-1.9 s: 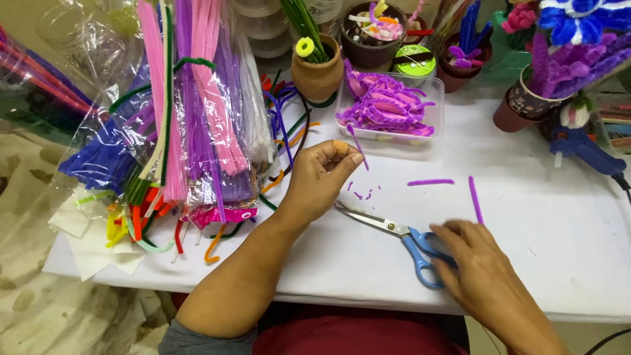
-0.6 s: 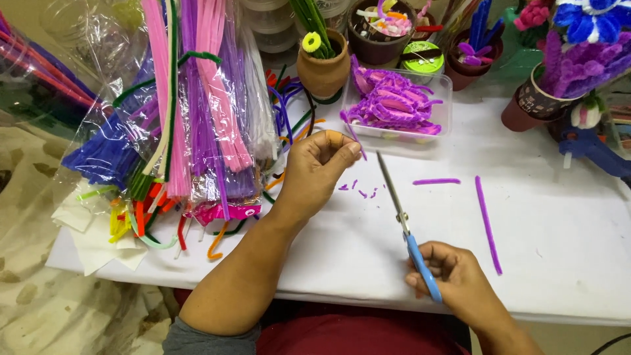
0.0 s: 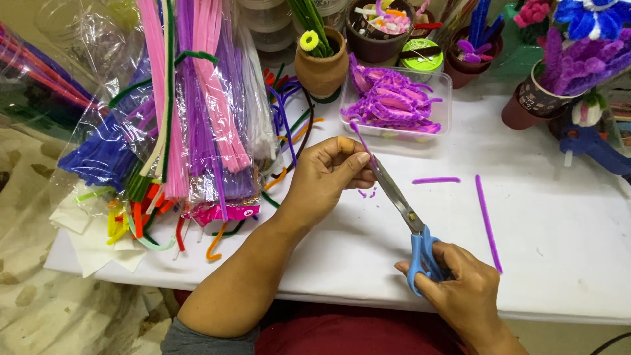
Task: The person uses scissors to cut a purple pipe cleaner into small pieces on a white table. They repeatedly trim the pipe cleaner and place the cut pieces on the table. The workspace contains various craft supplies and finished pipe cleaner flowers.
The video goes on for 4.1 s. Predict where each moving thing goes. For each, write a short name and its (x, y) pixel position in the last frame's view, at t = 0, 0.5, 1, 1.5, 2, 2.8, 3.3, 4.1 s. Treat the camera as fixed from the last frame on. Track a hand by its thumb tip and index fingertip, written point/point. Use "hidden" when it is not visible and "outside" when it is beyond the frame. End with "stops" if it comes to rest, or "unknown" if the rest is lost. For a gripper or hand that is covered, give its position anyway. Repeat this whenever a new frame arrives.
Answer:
short trimmed purple pipe cleaner: (363, 142) (362, 140) (360, 140) (357, 141) (352, 151) (353, 151) (358, 155) (358, 154)
left hand: (365, 156)/(367, 161) (363, 154)/(365, 157) (361, 154)/(364, 157) (344, 133)/(354, 136) (348, 137)/(349, 140) (347, 136)/(348, 141) (353, 140)/(353, 144) (353, 141)/(353, 142)
right hand: (399, 264)/(427, 259) (403, 256)/(431, 255) (406, 253)/(434, 254) (408, 254)/(435, 254) (407, 255)/(435, 258) (406, 254)/(435, 275) (402, 258)/(434, 256) (400, 281)/(418, 265)

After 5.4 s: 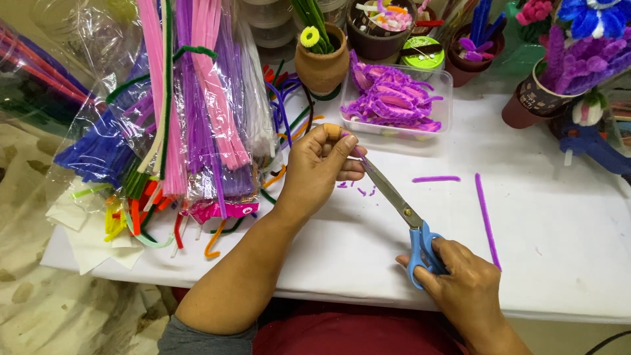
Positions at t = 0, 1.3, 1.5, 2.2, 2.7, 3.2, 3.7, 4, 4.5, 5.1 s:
short trimmed purple pipe cleaner: (358, 152) (359, 151) (360, 152) (361, 155) (362, 155) (364, 156) (364, 155) (363, 156) (364, 157) (368, 161)
right hand: (404, 255)/(434, 256) (398, 257)/(431, 258) (399, 265)/(426, 259) (404, 256)/(435, 262) (410, 250)/(438, 259) (406, 250)/(436, 257) (408, 250)/(437, 254) (408, 251)/(439, 258) (408, 249)/(437, 255) (406, 266)/(422, 260)

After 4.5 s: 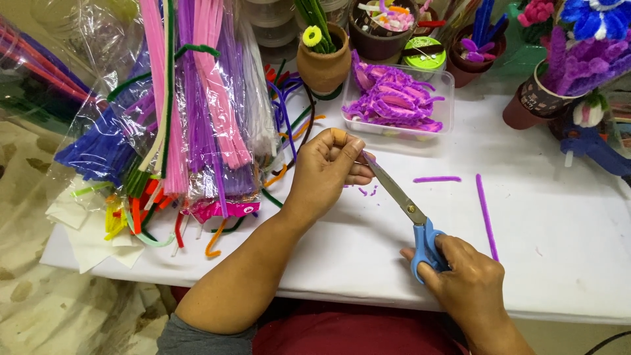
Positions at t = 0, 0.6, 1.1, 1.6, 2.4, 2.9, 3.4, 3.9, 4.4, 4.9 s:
blue-handled scissors: (417, 216) (417, 217) (424, 173) (422, 162) (430, 165) (418, 225) (415, 222) (416, 219) stops
short trimmed purple pipe cleaner: (366, 157) (370, 161) (389, 188) (392, 193) (390, 192) (366, 163) (364, 162) (362, 160) stops
left hand: (359, 142)/(358, 150) (357, 138)/(359, 144) (380, 162)/(388, 166) (388, 169)/(398, 164) (382, 163)/(382, 162) (352, 138)/(352, 139) (351, 138)/(352, 136) (349, 136)/(349, 135) (346, 133)/(347, 134) (345, 132)/(344, 133)
right hand: (409, 250)/(438, 255) (406, 266)/(422, 261) (407, 224)/(407, 216) (396, 210)/(402, 202) (400, 214)/(409, 205) (407, 271)/(435, 258) (406, 260)/(435, 257) (405, 259)/(437, 254) (407, 254)/(438, 251) (409, 246)/(440, 253)

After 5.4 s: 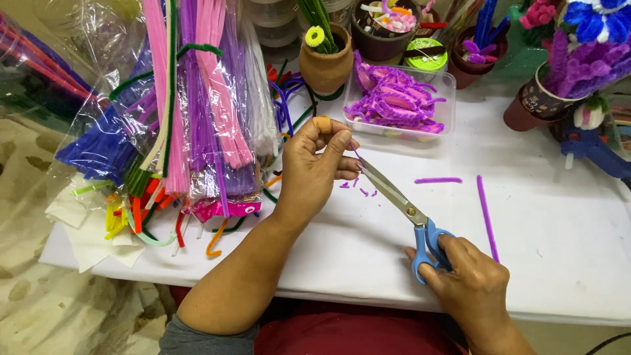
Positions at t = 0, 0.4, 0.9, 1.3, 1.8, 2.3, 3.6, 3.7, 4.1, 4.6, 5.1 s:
left hand: (347, 132)/(347, 133) (344, 130)/(345, 132) (342, 129)/(344, 131) (343, 130)/(344, 131) (346, 132)/(346, 134) (351, 135)/(352, 136) (351, 135)/(352, 137) (354, 137)/(354, 137) (356, 137)/(357, 139) stops
right hand: (413, 247)/(441, 247) (408, 250)/(440, 249) (411, 247)/(439, 255) (413, 242)/(440, 276) (414, 246)/(442, 252) (418, 242)/(443, 249) (420, 240)/(445, 251) (420, 239)/(444, 251) (425, 238)/(447, 251) stops

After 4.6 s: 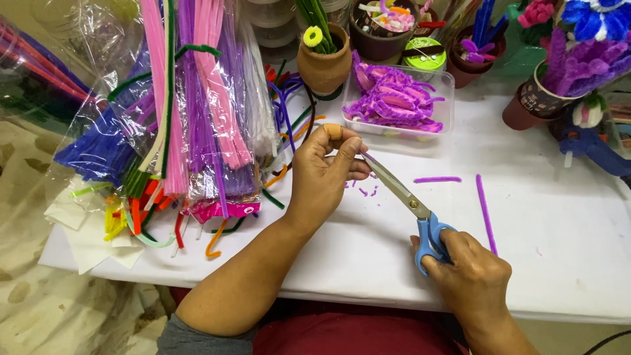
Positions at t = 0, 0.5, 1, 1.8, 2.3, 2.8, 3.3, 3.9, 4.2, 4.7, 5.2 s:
blue-handled scissors: (420, 210) (420, 209) (418, 209) (420, 210) (422, 212) (391, 205) (415, 205) stops
short trimmed purple pipe cleaner: (366, 155) (367, 154) (368, 154) (370, 155) (366, 155) (365, 155) (369, 156) (394, 168) (398, 170) (408, 167) (406, 165)
left hand: (357, 140)/(357, 140) (358, 140)/(358, 141) (359, 141)/(360, 143) (361, 143)/(362, 145) (346, 133)/(350, 128) (363, 148)/(356, 122) (372, 157)/(365, 120) (389, 173)/(395, 138) (388, 171)/(391, 169) (403, 170)/(403, 169) (400, 167)/(401, 166)
right hand: (424, 236)/(446, 250) (426, 234)/(448, 253) (425, 235)/(447, 252) (425, 238)/(449, 256) (432, 259)/(448, 251) (401, 238)/(414, 219) (409, 225)/(399, 214) (403, 165)/(400, 165) (409, 167)/(405, 166) (417, 164)/(412, 167) (412, 162)/(411, 157)

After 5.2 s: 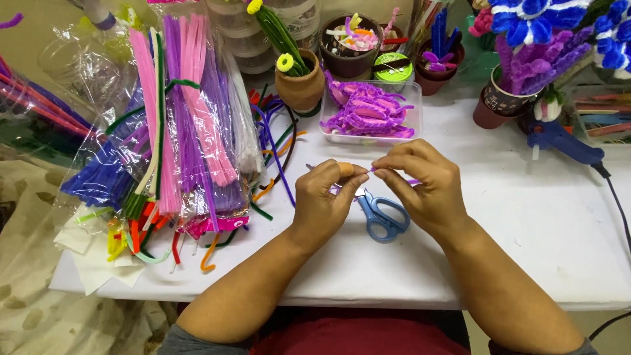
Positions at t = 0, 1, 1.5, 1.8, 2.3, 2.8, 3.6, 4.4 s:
left hand: (366, 172)/(366, 172) (368, 173)/(366, 174) (364, 169)/(362, 161) (365, 175)/(366, 164) (370, 180)/(374, 169) (369, 183)/(372, 174) (369, 183)/(373, 172) (371, 181)/(358, 147)
right hand: (375, 167)/(373, 163) (375, 168)/(372, 167) (374, 167)/(372, 165) (376, 166)/(375, 164) (381, 166)/(377, 167) (380, 171)/(373, 168) (378, 173)/(379, 175) (385, 159)/(381, 162)

